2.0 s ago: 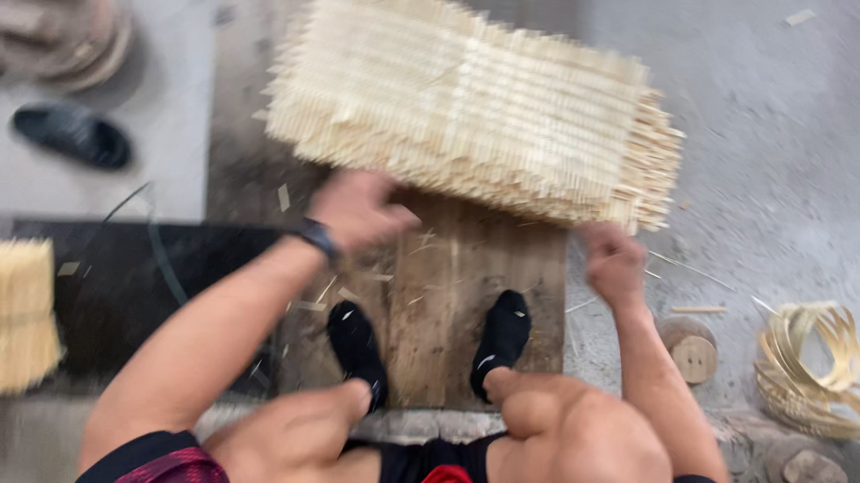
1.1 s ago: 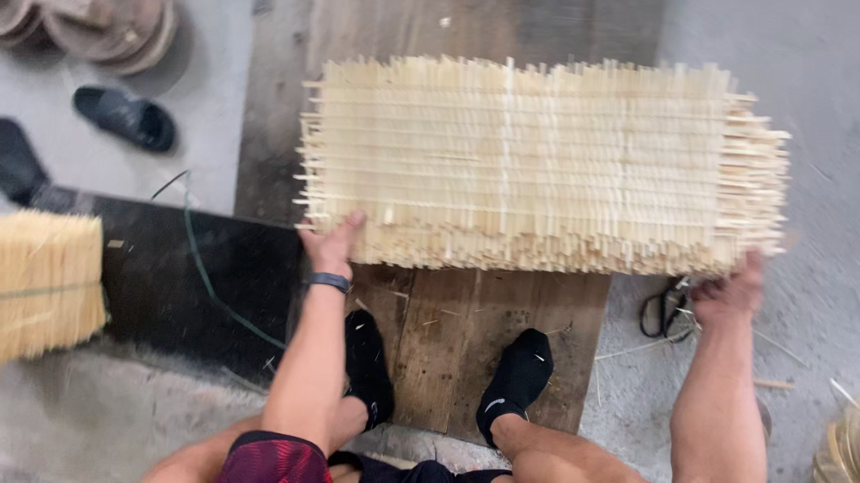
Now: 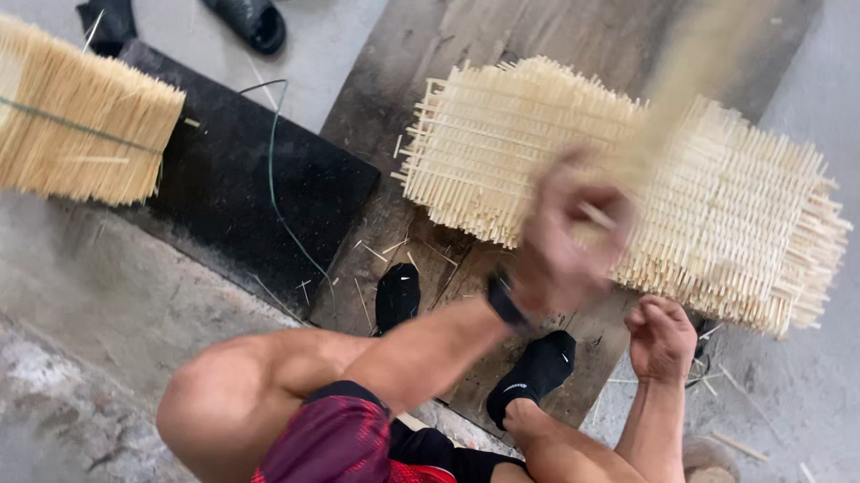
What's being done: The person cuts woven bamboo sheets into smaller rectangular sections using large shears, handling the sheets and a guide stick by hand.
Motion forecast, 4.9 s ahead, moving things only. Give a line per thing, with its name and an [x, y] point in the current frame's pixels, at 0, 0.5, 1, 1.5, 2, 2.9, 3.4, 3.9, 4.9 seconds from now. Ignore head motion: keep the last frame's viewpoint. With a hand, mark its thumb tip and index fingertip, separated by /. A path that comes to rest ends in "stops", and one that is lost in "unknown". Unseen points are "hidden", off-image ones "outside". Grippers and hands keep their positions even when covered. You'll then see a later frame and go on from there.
woven bamboo sheet: [685, 87] [626, 141] [591, 183] [585, 179] [586, 178] [580, 171] [554, 151] [553, 152] [608, 151]
thin bamboo guide stick: [755, 300] [774, 323] [614, 216] [614, 217] [610, 222] [519, 180] [469, 156] [481, 158] [662, 277]
left hand: [612, 210]/[593, 168] [480, 176]/[480, 166] [447, 183]/[433, 186] [421, 137]/[421, 134] [431, 137]/[432, 133] [421, 171]/[425, 170] [427, 166]/[429, 168] [424, 159]/[422, 154] [476, 96]/[456, 84]
right hand: [657, 303]/[652, 288] [737, 296]/[746, 288] [618, 233]/[634, 211] [601, 241]/[627, 211] [600, 246]/[626, 215] [527, 170]/[534, 145] [493, 148]/[498, 124] [503, 150]/[502, 128] [642, 274]/[616, 270]

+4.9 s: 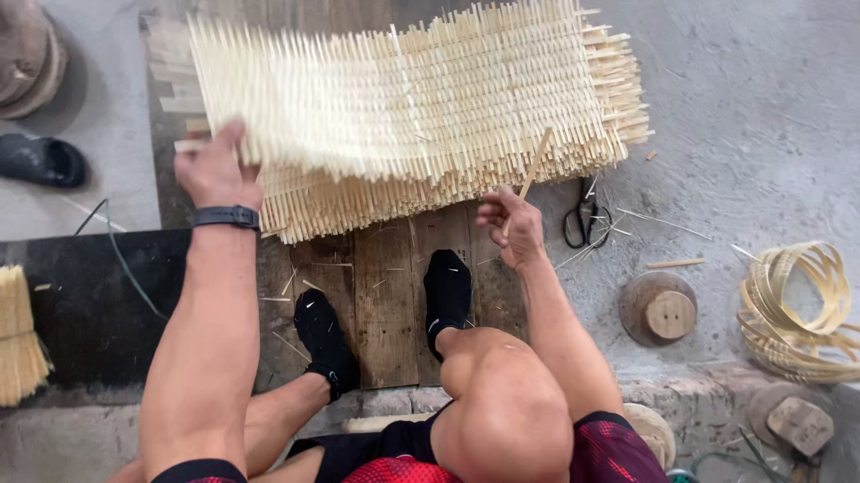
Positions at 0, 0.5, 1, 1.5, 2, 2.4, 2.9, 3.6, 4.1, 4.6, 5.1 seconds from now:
woven bamboo sheet: [396, 101] [405, 66] [444, 112] [439, 108] [435, 119] [346, 109] [368, 75] [462, 106] [462, 98] [459, 109] [456, 111]
thin bamboo guide stick: [529, 177] hidden hidden hidden hidden [610, 151] [625, 147] [643, 143] [637, 141] [631, 145] [625, 147]
left hand: [236, 126]/[215, 125] [208, 163]/[196, 153] [304, 191]/[294, 200] [309, 194]/[301, 204] [300, 199]/[277, 205] [246, 179]/[237, 170] [187, 177]/[187, 156] [333, 187]/[323, 187] [342, 189]/[321, 194] [344, 218]/[325, 222] [353, 213]/[330, 217]
right hand: [511, 186]/[491, 194] [628, 116]/[611, 102] [599, 143]/[592, 136] [593, 134]/[585, 122] [577, 136]/[574, 123] [570, 152]/[569, 183] [599, 107]/[584, 80] [591, 134]/[591, 121] [582, 141]/[577, 136] [575, 146]/[577, 140] [571, 147]/[569, 142]

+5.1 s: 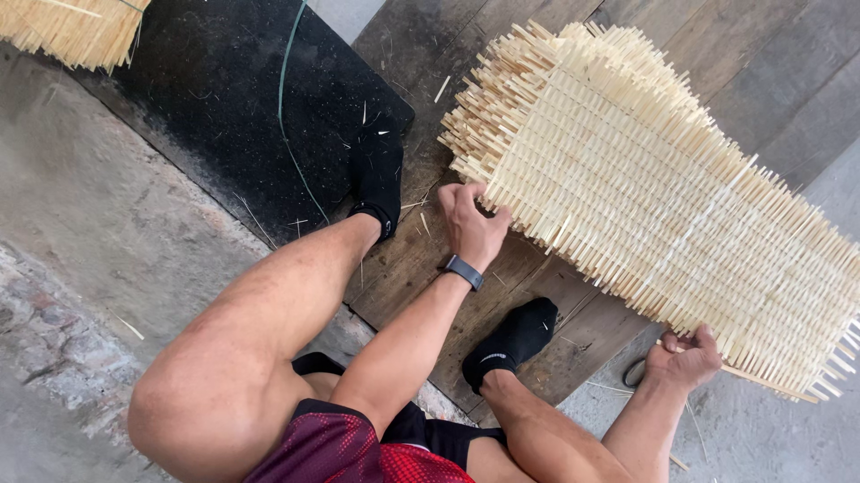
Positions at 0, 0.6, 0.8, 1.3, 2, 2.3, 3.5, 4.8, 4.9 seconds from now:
woven bamboo sheet: [679, 228] [680, 222] [679, 223] [681, 219] [680, 225] [674, 227] [661, 225] [630, 213] [639, 218]
thin bamboo guide stick: [750, 377] [749, 375] [746, 374] [739, 370] [570, 228] [529, 197] [512, 191] [500, 180] [508, 187]
left hand: [506, 211]/[480, 190] [505, 207]/[482, 197] [504, 201]/[486, 197] [520, 186]/[505, 177] [516, 200]/[509, 190] [512, 197]/[507, 185] [503, 186]/[500, 182] [506, 182]/[507, 173] [509, 184]/[509, 173]
right hand: [706, 329]/[708, 322] [704, 327]/[706, 320] [701, 327]/[704, 318] [694, 323]/[696, 323] [606, 259]/[605, 250] [562, 219]/[560, 209] [545, 234]/[549, 234] [540, 236]/[552, 233] [557, 247]/[570, 244]

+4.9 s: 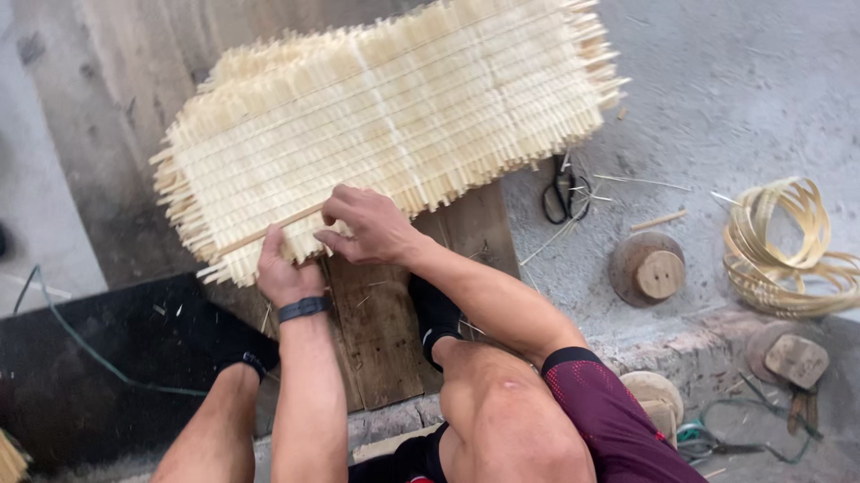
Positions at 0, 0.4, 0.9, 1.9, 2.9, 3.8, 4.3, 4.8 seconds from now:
woven bamboo sheet: [390, 127] [388, 131] [390, 72] [347, 193] [307, 175] [327, 131] [289, 146] [341, 141]
thin bamboo guide stick: [274, 229] [280, 226] [241, 40] hidden hidden [222, 221] [222, 221] [475, 194]
large dark metal shears: [563, 188] [571, 180] [565, 181] hidden [503, 170] [382, 295] [249, 352] [249, 352]
left hand: [269, 228]/[272, 217] [271, 233]/[269, 223] [199, 134]/[124, 39] [341, 278]/[323, 267] [311, 272]/[292, 262] [187, 259]/[175, 263] [164, 265]/[152, 267] [128, 369]/[85, 333]
right hand: [332, 231]/[337, 218] [576, 197]/[589, 190] [562, 209]/[570, 198] [833, 398]/[826, 388] [445, 266]/[464, 242] [403, 325]/[424, 290] [226, 231]/[225, 224] [482, 182]/[448, 163]

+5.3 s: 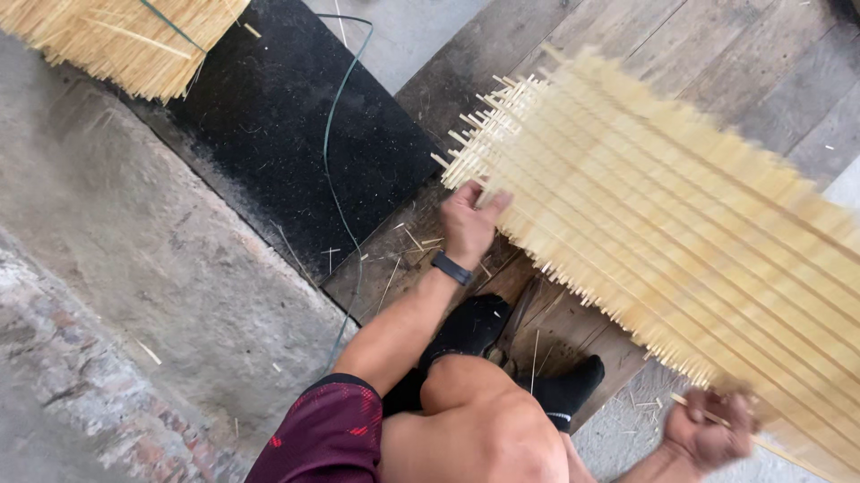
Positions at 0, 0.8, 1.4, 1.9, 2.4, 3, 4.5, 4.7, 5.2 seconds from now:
woven bamboo sheet: [685, 248] [640, 242] [640, 228] [670, 165] [720, 266] [660, 247] [615, 232] [616, 228] [633, 240]
thin bamboo guide stick: [746, 436] [689, 406] [696, 378] [631, 387] [737, 462] [734, 418] hidden [645, 374] [574, 276]
left hand: [508, 194]/[503, 191] [492, 187]/[461, 174] [478, 176]/[455, 154] [565, 228]/[563, 231] [535, 217]/[530, 204] [498, 182]/[497, 172] [485, 193]/[477, 181] [493, 193]/[489, 175] [504, 190]/[491, 156]
right hand: [737, 401]/[750, 402] [658, 362]/[664, 357] [651, 341]/[665, 347] [648, 365]/[619, 366] [766, 435]/[763, 405] [721, 361]/[723, 346] [659, 326]/[655, 335] [662, 362]/[642, 362] [612, 319]/[623, 305]

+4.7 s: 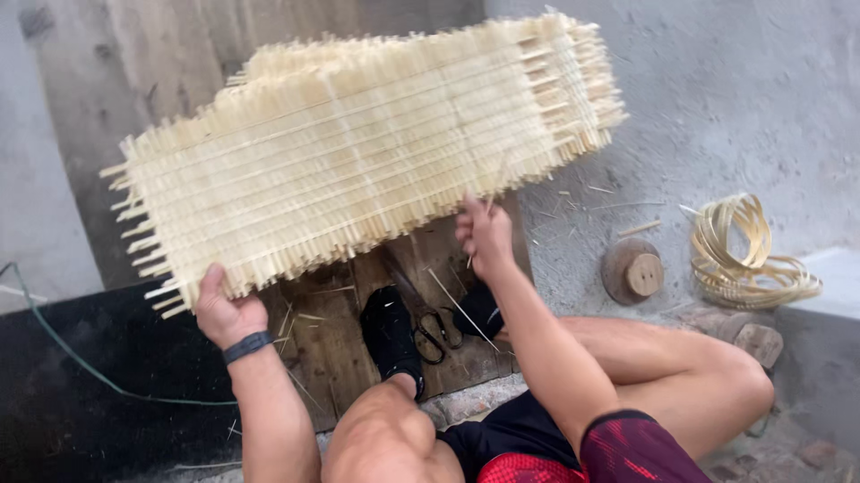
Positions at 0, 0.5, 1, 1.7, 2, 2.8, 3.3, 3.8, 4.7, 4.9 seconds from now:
woven bamboo sheet: [336, 161] [340, 164] [348, 169] [351, 158] [370, 165] [373, 155] [369, 154] [377, 157] [394, 158] [394, 161]
thin bamboo guide stick: [489, 208] [332, 243] [212, 263] [243, 247] [252, 239] [256, 237] [258, 237] [264, 246] [276, 260] [279, 263]
large dark metal shears: [425, 315] [425, 315] [425, 315] [425, 315] [418, 311] [365, 298] [356, 273] [359, 281] [353, 259] [345, 230]
left hand: [218, 268]/[205, 256] [202, 268]/[166, 257] [211, 273]/[194, 260] [225, 252]/[214, 246] [234, 246]/[233, 242] [235, 243]/[234, 238] [241, 244]/[241, 241] [245, 260]/[248, 245] [301, 250]/[300, 247] [306, 254]/[302, 249]
right hand: [469, 200]/[467, 211] [369, 250]/[360, 234] [241, 255]/[238, 250] [357, 294]/[360, 288] [431, 345]/[445, 316] [367, 325]/[363, 336] [349, 298]/[357, 315] [359, 311]/[366, 321] [354, 291]/[360, 297] [353, 275]/[356, 278]

